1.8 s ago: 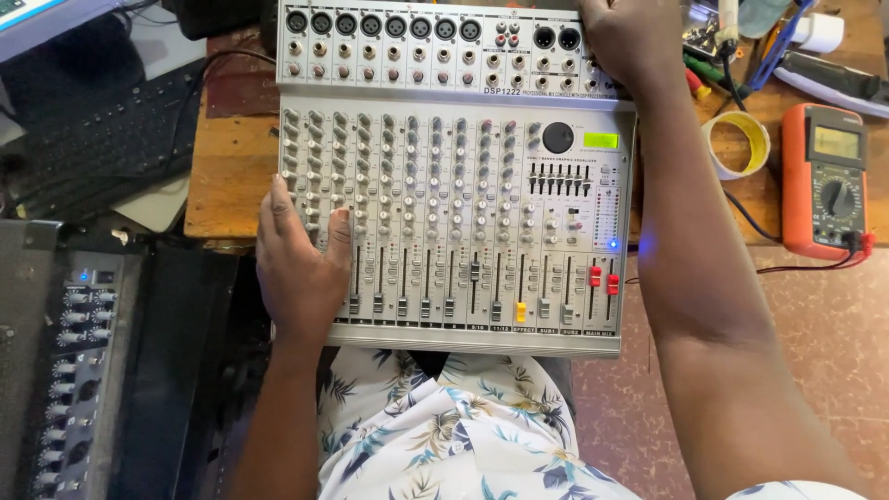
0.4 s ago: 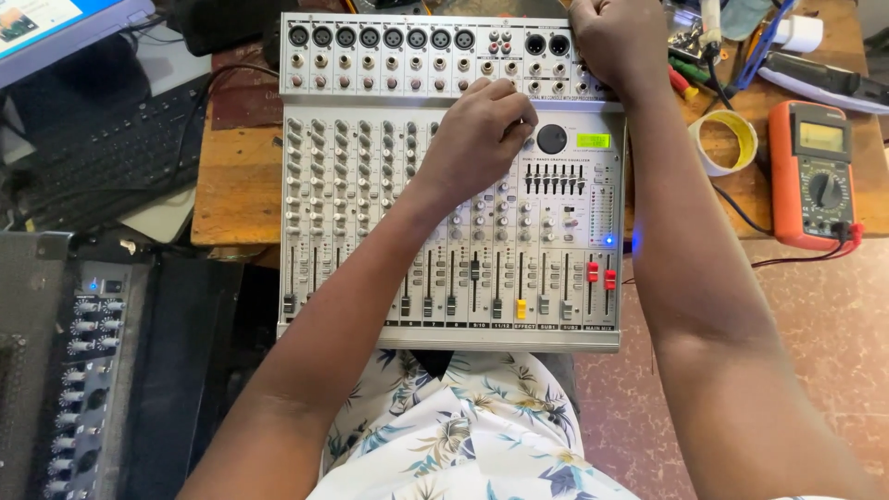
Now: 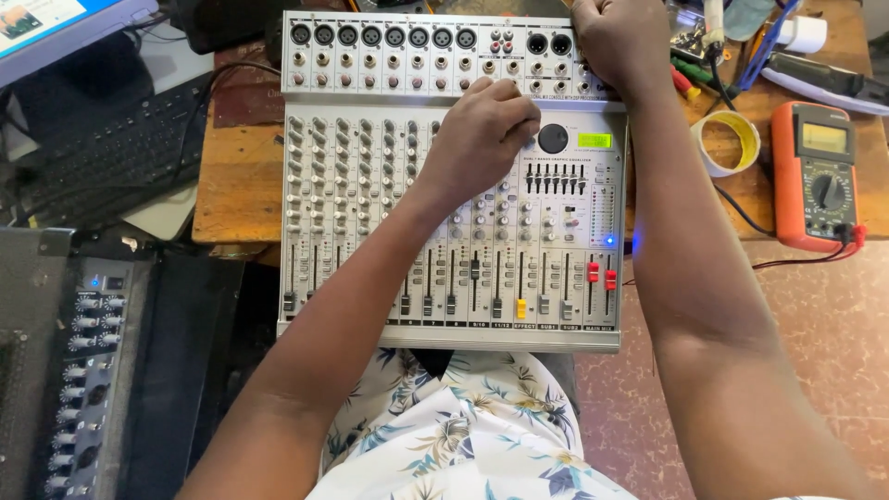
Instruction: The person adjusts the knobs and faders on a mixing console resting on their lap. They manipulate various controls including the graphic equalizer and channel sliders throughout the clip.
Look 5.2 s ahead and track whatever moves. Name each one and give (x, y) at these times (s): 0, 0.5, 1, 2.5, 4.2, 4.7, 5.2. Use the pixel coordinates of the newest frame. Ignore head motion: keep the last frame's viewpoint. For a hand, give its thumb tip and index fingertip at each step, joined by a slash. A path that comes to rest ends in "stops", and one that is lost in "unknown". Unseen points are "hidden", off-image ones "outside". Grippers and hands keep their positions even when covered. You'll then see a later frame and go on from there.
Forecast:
smartphone with green screen: (226, 22) (226, 22) (226, 22) hidden hidden (249, 20) (246, 25)
left hand: (538, 124)/(533, 128) (528, 122)/(543, 129) (529, 123)/(533, 131) (524, 130)/(534, 131) (297, 76)/(305, 62) (250, 59)/(237, 48) (254, 59)/(230, 39)
right hand: (587, 7)/(616, 30) (586, 6)/(615, 26) (633, 20)/(646, 23) (485, 283)/(482, 257) (474, 283)/(471, 261) stops

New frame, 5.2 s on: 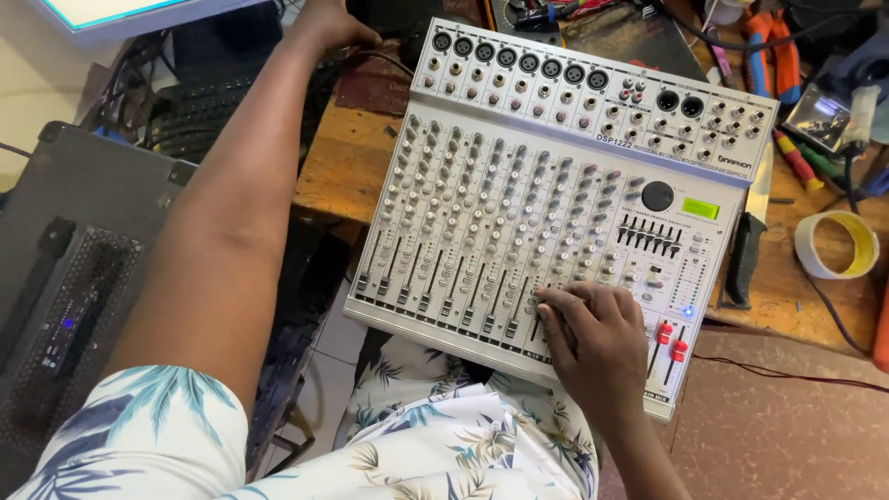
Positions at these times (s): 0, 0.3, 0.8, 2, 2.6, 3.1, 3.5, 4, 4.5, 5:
smartphone with green screen: (389, 14) (387, 14) (386, 17) (383, 20) (375, 29) (375, 29) (375, 29) (375, 29) (406, 1) (414, 1)
left hand: (382, 45)/(366, 22) (382, 42)/outside (364, 39)/outside (349, 35)/(337, 18) (324, 54)/(331, 33) (476, 285)/(491, 272) (506, 324)/(517, 311) (360, 76)/(370, 55) (393, 36)/outside (394, 43)/outside

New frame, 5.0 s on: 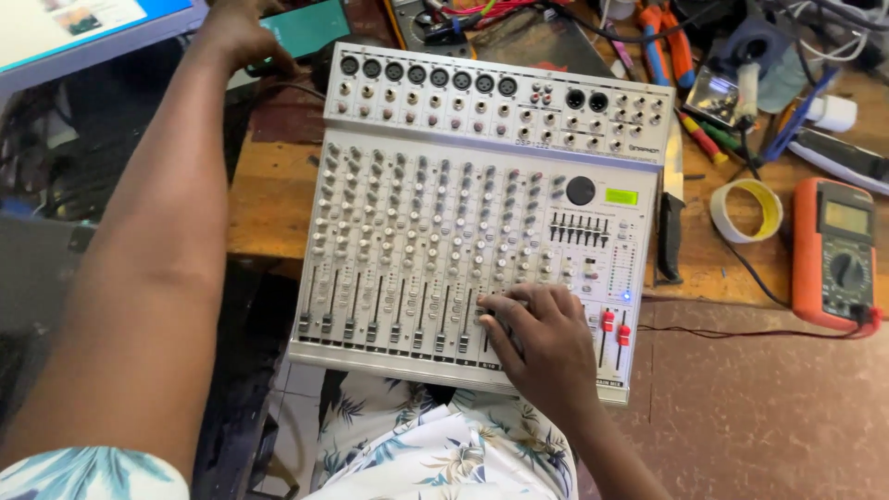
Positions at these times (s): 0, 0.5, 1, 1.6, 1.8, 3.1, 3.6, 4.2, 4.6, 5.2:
smartphone with green screen: (299, 33) (286, 80) stops
left hand: (300, 71)/(290, 8) (298, 63)/(288, 15) (368, 243)/(393, 235) (447, 306)/(464, 294) (453, 313)/(467, 302) (470, 342)/(479, 332) (470, 343)/(478, 334) (470, 342)/(478, 333) (468, 324)/(479, 311) (470, 331)/(479, 322)
right hand: (486, 319)/(489, 298) (487, 316)/(490, 297) (485, 314)/(485, 296) (487, 315)/(487, 293) (484, 319)/(486, 291) (482, 336)/(479, 308) (487, 334)/(484, 310) (487, 328)/(487, 306) (488, 326)/(488, 305) (574, 227)/(573, 211)

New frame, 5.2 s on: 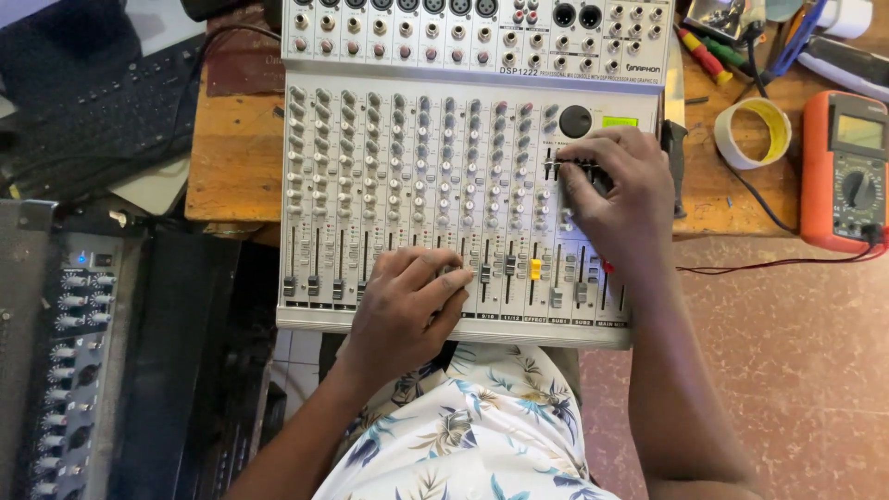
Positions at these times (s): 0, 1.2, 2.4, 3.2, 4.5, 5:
right hand: (569, 166)/(568, 148) (565, 162)/(562, 148) (570, 167)/(560, 155) (586, 159)/(573, 153) (602, 166)/(600, 157) (602, 167)/(599, 159)

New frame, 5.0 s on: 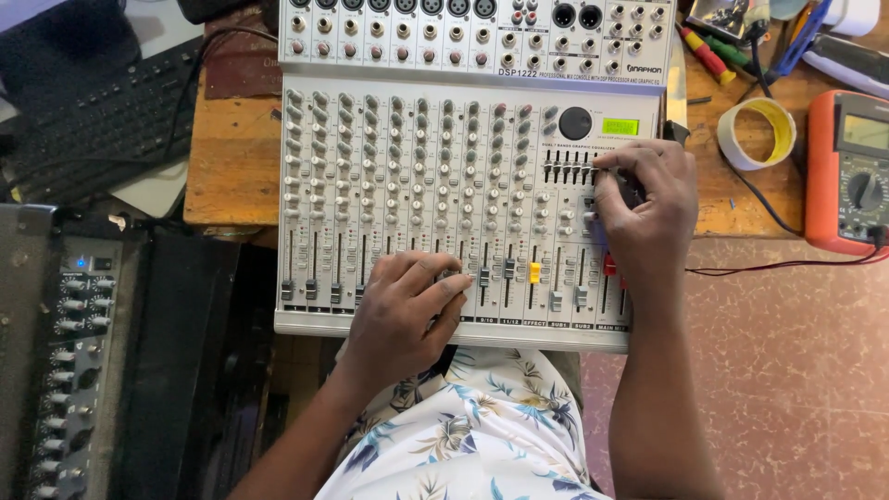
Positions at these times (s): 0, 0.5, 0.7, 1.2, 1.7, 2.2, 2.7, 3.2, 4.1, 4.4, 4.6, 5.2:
left hand: (463, 294)/(475, 282) (463, 294)/(475, 282) (462, 292)/(474, 282) (462, 293)/(473, 284) (461, 293)/(474, 283) (462, 294)/(472, 284) (462, 295)/(473, 284) (476, 286)/(488, 273) stops
right hand: (603, 171)/(599, 163) (605, 178)/(598, 168) (603, 179)/(596, 162) (594, 178)/(588, 158) (593, 175)/(588, 160) (591, 170)/(588, 161) (603, 169)/(596, 154) (503, 274)/(484, 264) (569, 115)/(564, 109) (546, 108)/(551, 116) (549, 107)/(543, 111) (552, 112)/(538, 112)

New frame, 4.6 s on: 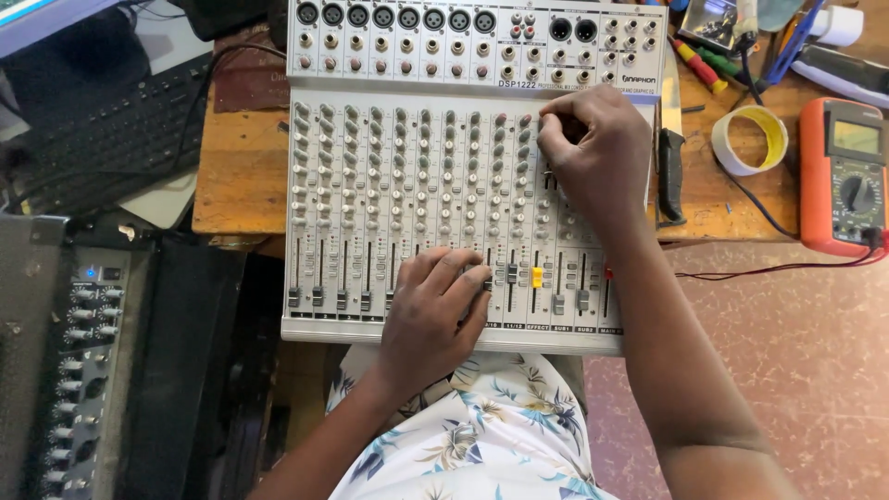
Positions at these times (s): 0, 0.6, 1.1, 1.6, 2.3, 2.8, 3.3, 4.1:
left hand: (488, 293)/(490, 274) (486, 291)/(488, 273) (487, 292)/(489, 274) (485, 293)/(490, 273) (485, 293)/(488, 276) (486, 293)/(488, 274) (484, 294)/(488, 277) (408, 247)/(418, 234)
right hand: (550, 117)/(544, 120) (553, 121)/(540, 122) (528, 114)/(532, 111) (520, 111)/(523, 110) (500, 122)/(495, 113) (515, 133)/(491, 115) (481, 118)/(483, 110) (503, 162)/(494, 137)

